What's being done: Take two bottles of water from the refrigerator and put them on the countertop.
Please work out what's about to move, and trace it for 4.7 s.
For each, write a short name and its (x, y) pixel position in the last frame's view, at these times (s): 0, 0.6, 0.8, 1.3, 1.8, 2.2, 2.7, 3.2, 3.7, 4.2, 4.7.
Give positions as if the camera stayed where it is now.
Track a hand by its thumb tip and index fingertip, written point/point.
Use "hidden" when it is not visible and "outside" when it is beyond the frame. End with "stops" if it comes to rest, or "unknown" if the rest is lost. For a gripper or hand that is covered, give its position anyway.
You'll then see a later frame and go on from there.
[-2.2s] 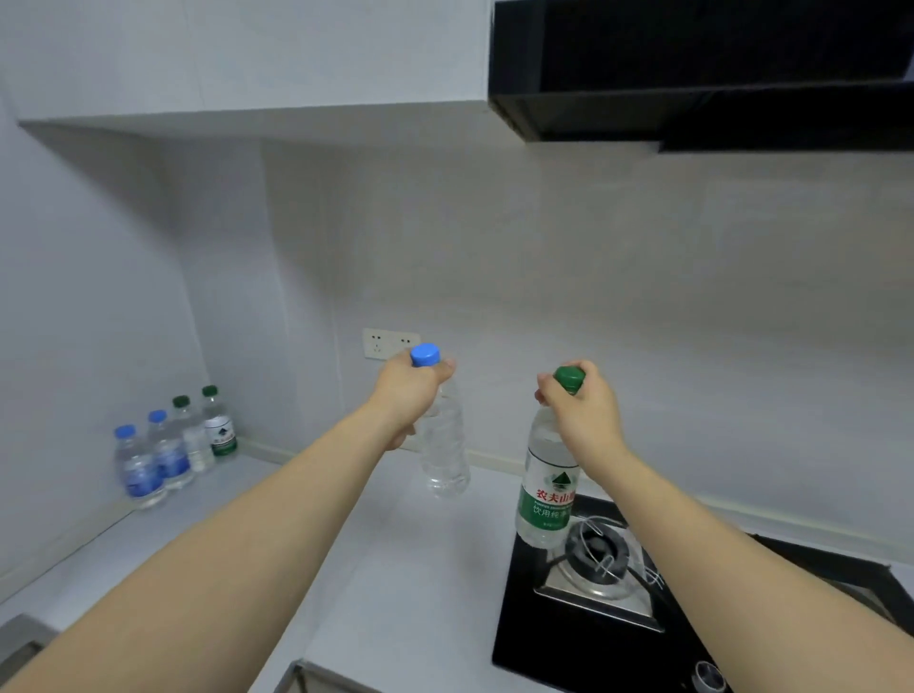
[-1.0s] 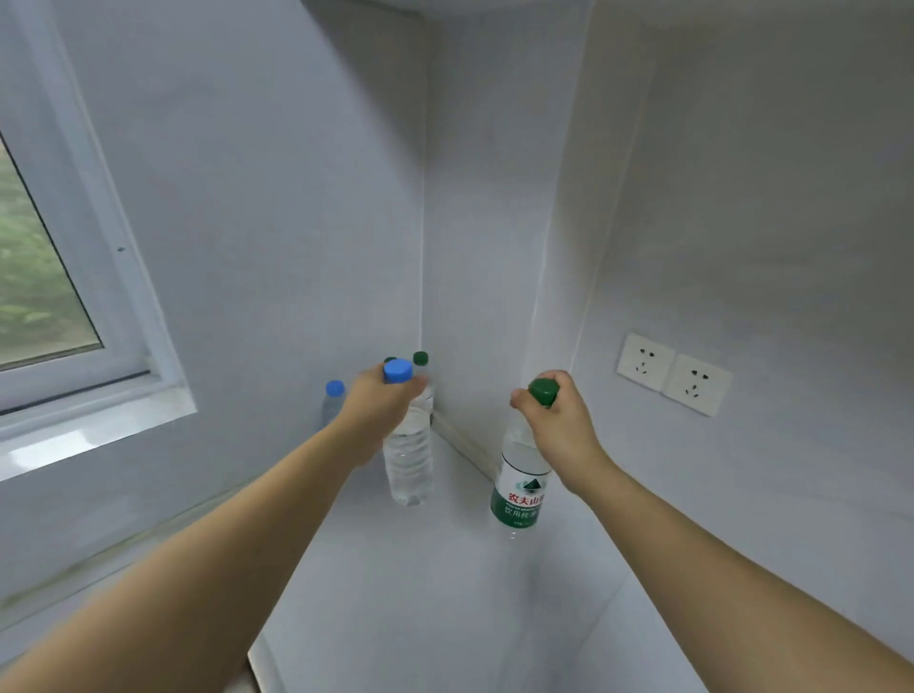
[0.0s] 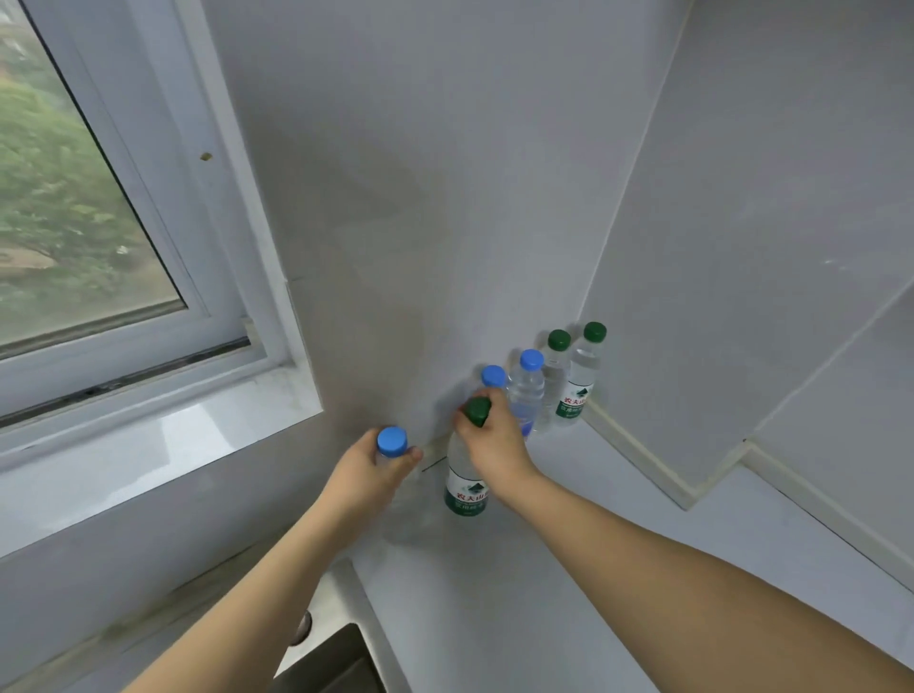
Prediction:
clear unlabeled water bottle with blue cap: (404, 493) (398, 485) (397, 485) (405, 456) (413, 454) (418, 463) (418, 463) hidden hidden hidden hidden
green-capped water bottle with green and white label: (468, 463) (454, 455) (457, 452) (451, 435) (454, 437) (454, 437) (454, 437) hidden hidden hidden hidden
left hand: (420, 443)/(410, 439) (414, 447)/(409, 445) (413, 449)/(407, 450) (423, 430)/(419, 425) (431, 431)/(405, 408) (485, 542)/(445, 497) outside/(814, 667) unknown
right hand: (457, 412)/(466, 404) (444, 422)/(461, 414) (446, 455)/(463, 441) (464, 442)/(450, 469) (478, 472)/(474, 487) (587, 557)/(598, 541) outside unknown

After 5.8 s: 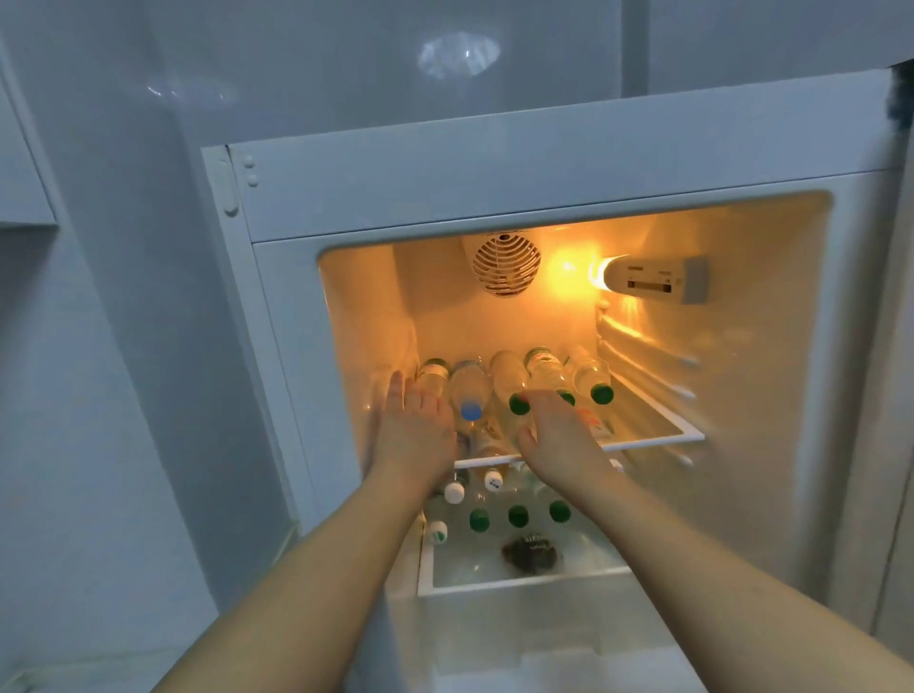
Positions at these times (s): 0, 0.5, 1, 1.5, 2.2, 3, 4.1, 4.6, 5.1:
green-capped water bottle with green and white label: (431, 380) (431, 380) (432, 388) (443, 378) (435, 382) (416, 420) outside hidden hidden
blue-capped water bottle with blue label: (470, 390) (470, 390) (473, 382) (495, 372) (510, 374) (514, 410) outside hidden hidden
left hand: (459, 425)/(438, 393) (427, 409)/(410, 392) (428, 410)/(414, 396) (451, 334)/(428, 327) (440, 320)/(434, 330) (403, 321)/(399, 344) unknown
right hand: (521, 424)/(519, 393) (465, 412)/(476, 388) (468, 408)/(474, 382) (490, 332)/(500, 325) (513, 305)/(525, 290) (504, 299)/(508, 298) outside unknown

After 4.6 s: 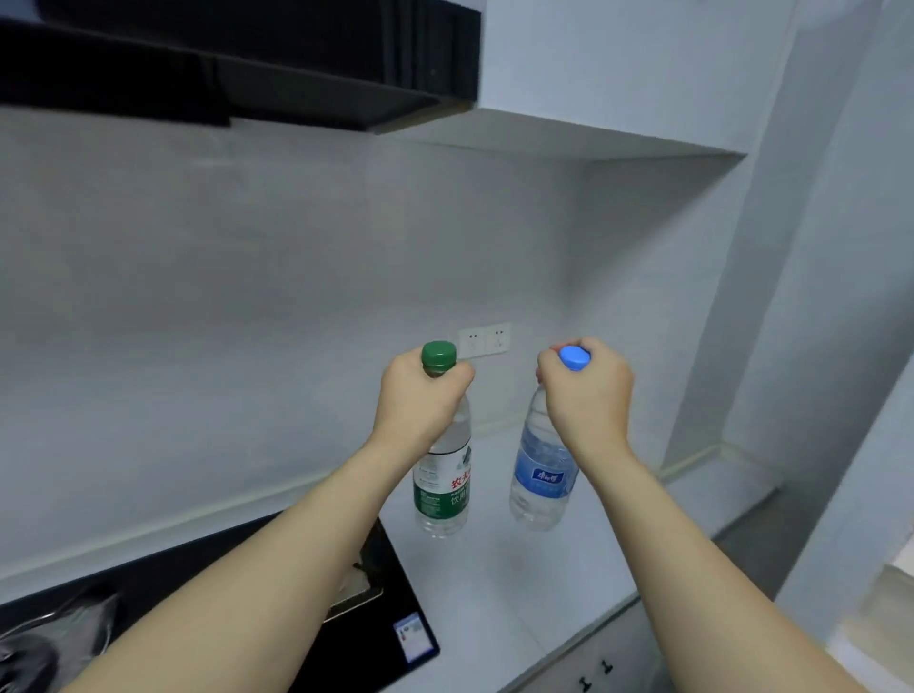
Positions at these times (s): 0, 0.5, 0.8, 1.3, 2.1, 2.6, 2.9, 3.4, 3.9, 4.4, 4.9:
green-capped water bottle with green and white label: (441, 447) (72, 533) outside outside outside hidden hidden hidden hidden hidden hidden
blue-capped water bottle with blue label: (550, 446) (254, 483) outside outside outside outside outside outside outside outside outside
left hand: (460, 370)/(444, 386) (84, 423)/(81, 443) outside outside unknown
right hand: (551, 359)/(552, 368) (226, 378)/(227, 386) outside outside outside unknown

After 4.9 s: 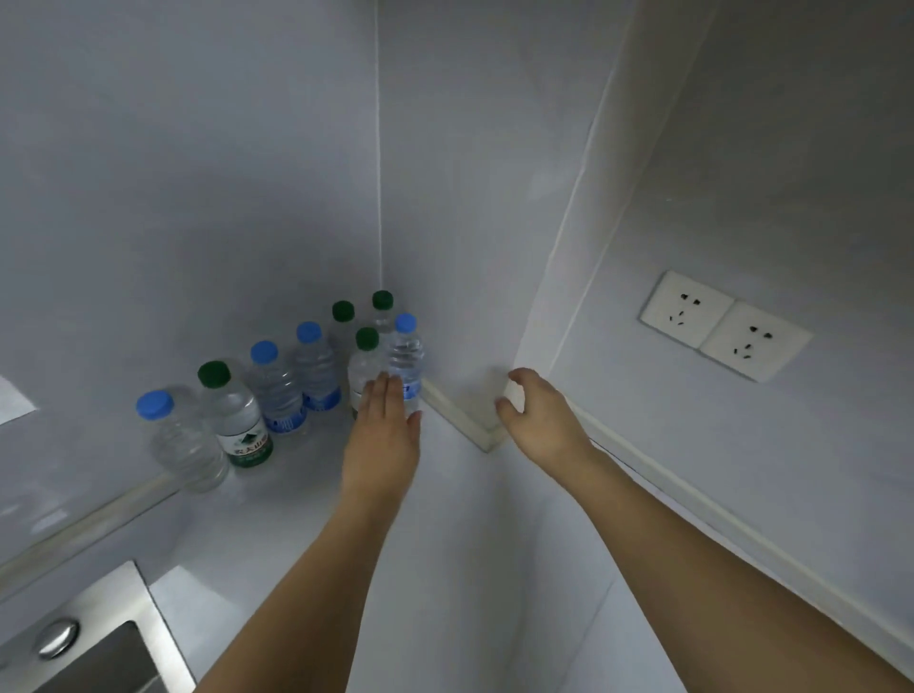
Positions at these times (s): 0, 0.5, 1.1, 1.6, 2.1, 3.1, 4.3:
left hand: (415, 409)/(391, 372) (710, 540)/(693, 470) outside unknown
right hand: (499, 395)/(512, 369) (809, 603)/(819, 554) outside unknown

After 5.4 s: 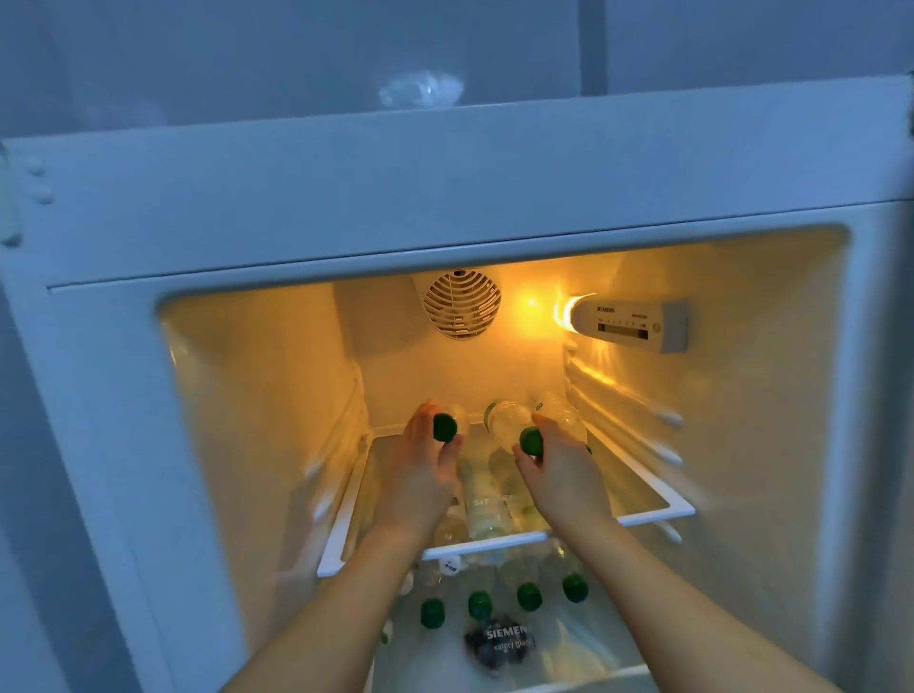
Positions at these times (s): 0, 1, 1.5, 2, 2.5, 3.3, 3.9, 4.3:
green-capped water bottle with green and white label: (448, 429) (395, 437) (341, 529) outside hidden hidden hidden hidden
green-capped water bottle with green and white label: (514, 427) (479, 423) (474, 521) outside outside hidden hidden hidden
left hand: (461, 433)/(449, 408) (402, 362)/(381, 355) unknown
right hand: (516, 441)/(523, 415) (478, 352)/(481, 364) unknown

